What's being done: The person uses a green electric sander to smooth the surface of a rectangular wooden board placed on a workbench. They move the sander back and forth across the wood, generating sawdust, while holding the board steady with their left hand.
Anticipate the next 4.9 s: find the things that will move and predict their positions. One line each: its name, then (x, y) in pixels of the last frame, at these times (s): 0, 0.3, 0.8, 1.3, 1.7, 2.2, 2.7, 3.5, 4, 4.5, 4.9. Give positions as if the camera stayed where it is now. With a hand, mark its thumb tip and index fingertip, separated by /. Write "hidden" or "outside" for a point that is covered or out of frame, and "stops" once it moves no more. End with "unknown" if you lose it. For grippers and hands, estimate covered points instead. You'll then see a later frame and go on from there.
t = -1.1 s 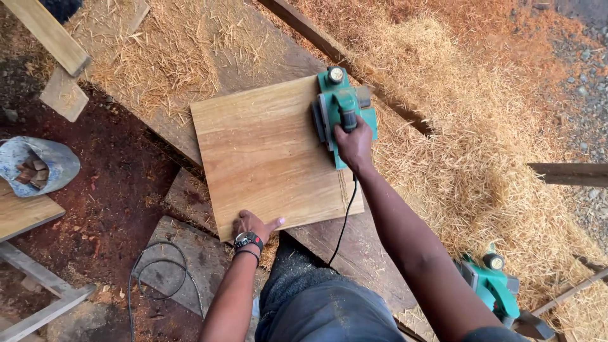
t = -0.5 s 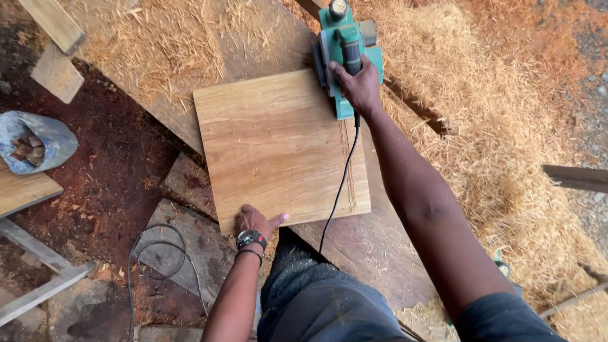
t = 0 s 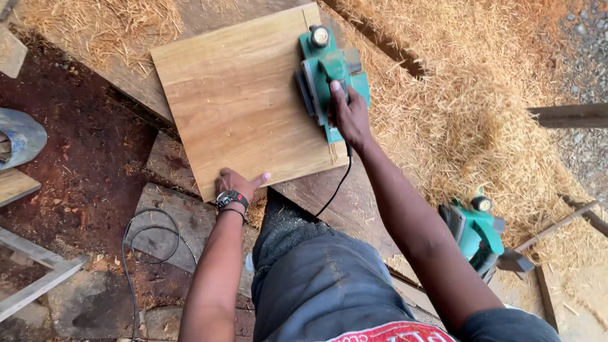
green electric planer/sander: (331, 81) (346, 140) (347, 169) (336, 103) (323, 55) (312, 8) (324, 48) (353, 180) (338, 116) (322, 54) (310, 11)
right hand: (333, 81)/(332, 102) (348, 148)/(346, 168) (354, 181)/(353, 195) (341, 105)/(338, 129) (326, 42)/(326, 76) outside/(321, 33) (332, 41)/(330, 68) (362, 196)/(355, 207) (344, 120)/(341, 138) (326, 44)/(327, 75) outside/(319, 30)

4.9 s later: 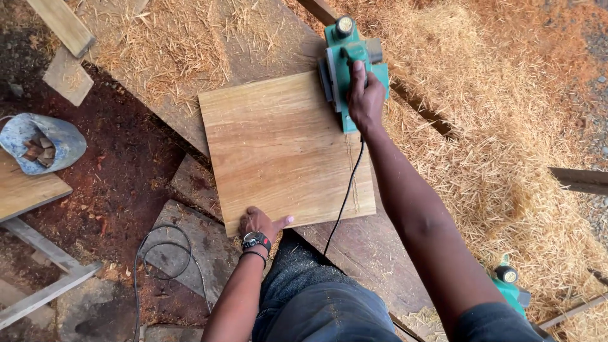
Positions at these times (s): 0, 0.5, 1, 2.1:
green electric planer/sander: (351, 72) (361, 102) (371, 192) (365, 151)
right hand: (360, 60)/(357, 87) (368, 95)/(364, 117) (377, 202)/(374, 216) (370, 154)/(367, 172)

